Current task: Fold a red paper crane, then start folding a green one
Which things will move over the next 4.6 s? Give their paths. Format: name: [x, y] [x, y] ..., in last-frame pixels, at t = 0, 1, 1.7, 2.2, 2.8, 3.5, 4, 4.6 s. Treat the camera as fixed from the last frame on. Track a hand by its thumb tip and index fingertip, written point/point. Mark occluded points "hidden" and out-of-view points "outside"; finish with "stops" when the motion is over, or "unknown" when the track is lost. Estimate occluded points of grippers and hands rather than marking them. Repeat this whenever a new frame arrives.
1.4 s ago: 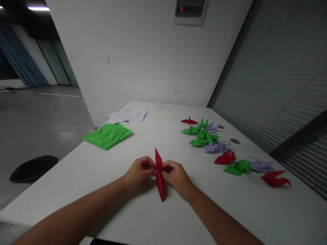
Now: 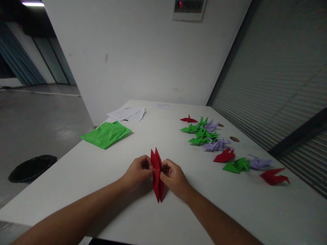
left hand: [157, 172]/[152, 167] [157, 170]/[156, 173] [161, 174]/[156, 174] [158, 169]/[155, 170] [158, 170]/[149, 167] [159, 170]/[148, 169] [158, 170]/[155, 170] [158, 178]/[159, 167]
right hand: [156, 172]/[158, 170] [159, 171]/[161, 170] [158, 172]/[160, 172] [158, 168]/[159, 170] [157, 169]/[164, 169] [158, 170]/[165, 165] [160, 170]/[160, 171] [163, 169]/[160, 169]

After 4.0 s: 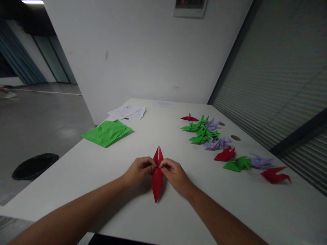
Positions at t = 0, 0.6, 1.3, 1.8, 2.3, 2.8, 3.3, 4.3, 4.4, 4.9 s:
left hand: [158, 168]/[155, 168] [158, 176]/[160, 165] [157, 166]/[156, 166] [158, 167]/[151, 166] [158, 167]/[150, 166] [157, 166]/[150, 165] [158, 167]/[150, 166] [160, 175]/[161, 172] [160, 174]/[161, 172] [157, 167]/[155, 168]
right hand: [161, 167]/[160, 169] [163, 167]/[160, 167] [160, 173]/[158, 166] [160, 166]/[165, 164] [160, 165]/[165, 165] [161, 165]/[167, 161] [162, 165]/[167, 164] [159, 175]/[164, 176] [159, 176]/[162, 177] [162, 175]/[159, 176]

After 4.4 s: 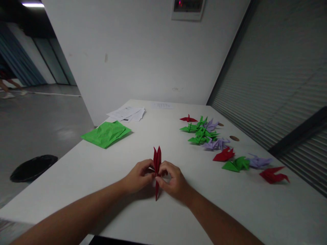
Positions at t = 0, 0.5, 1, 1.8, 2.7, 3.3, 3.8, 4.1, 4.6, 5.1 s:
red paper crane: [157, 169] [155, 172] [155, 173] [156, 163] [157, 165] [155, 162] [157, 163] stops
left hand: [159, 175]/[160, 173] [156, 168]/[154, 169] [154, 167]/[152, 166] [156, 171]/[156, 170] [159, 172]/[156, 171] [158, 168]/[157, 167] [158, 169]/[155, 171] [158, 172]/[158, 168] [157, 170]/[157, 168] [157, 169]/[157, 168]
right hand: [158, 177]/[161, 178] [161, 176]/[158, 177] [161, 175]/[154, 170] [161, 168]/[164, 171] [159, 170]/[165, 169] [160, 172]/[164, 163] [159, 170]/[163, 165] [159, 169]/[163, 166] [159, 168]/[161, 166] [159, 170]/[160, 169]

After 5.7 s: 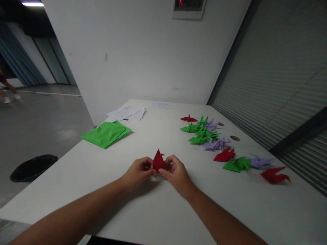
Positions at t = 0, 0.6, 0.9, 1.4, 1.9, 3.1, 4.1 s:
left hand: [158, 172]/[155, 167] [158, 172]/[153, 166] [157, 169]/[151, 164] [157, 168]/[150, 165] [156, 168]/[153, 166] [157, 170]/[151, 168] [156, 167]/[148, 165]

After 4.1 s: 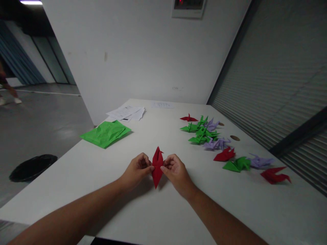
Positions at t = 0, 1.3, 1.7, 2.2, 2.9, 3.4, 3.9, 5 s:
red paper crane: [157, 167] [156, 165] [157, 167] [158, 168] [157, 168] [157, 168] [157, 168] [156, 176]
left hand: [156, 167]/[148, 165] [156, 166]/[156, 165] [157, 169]/[156, 162] [156, 169]/[154, 167] [155, 168]/[156, 167] [155, 168]/[156, 167] [156, 169]/[156, 168] [150, 161]/[150, 155]
right hand: [160, 167]/[167, 163] [161, 171]/[159, 165] [160, 169]/[164, 167] [161, 168]/[161, 167] [163, 169]/[158, 168] [161, 168]/[159, 168] [160, 167]/[163, 166] [157, 174]/[160, 173]

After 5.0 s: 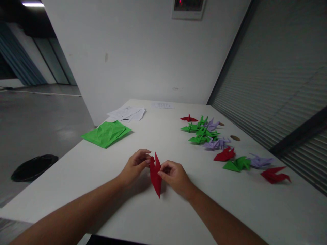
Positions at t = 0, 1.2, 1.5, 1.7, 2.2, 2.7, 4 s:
left hand: [151, 160]/[150, 155] [151, 160]/[150, 160] [151, 162]/[149, 162] [151, 163]/[148, 162] [151, 164]/[149, 162] [152, 162]/[148, 163] [156, 168]/[151, 160]
right hand: [157, 174]/[160, 172] [156, 180]/[159, 178] [157, 180]/[159, 178] [157, 179]/[159, 177] [158, 176]/[160, 174] [159, 177]/[158, 177] [159, 169]/[163, 166]

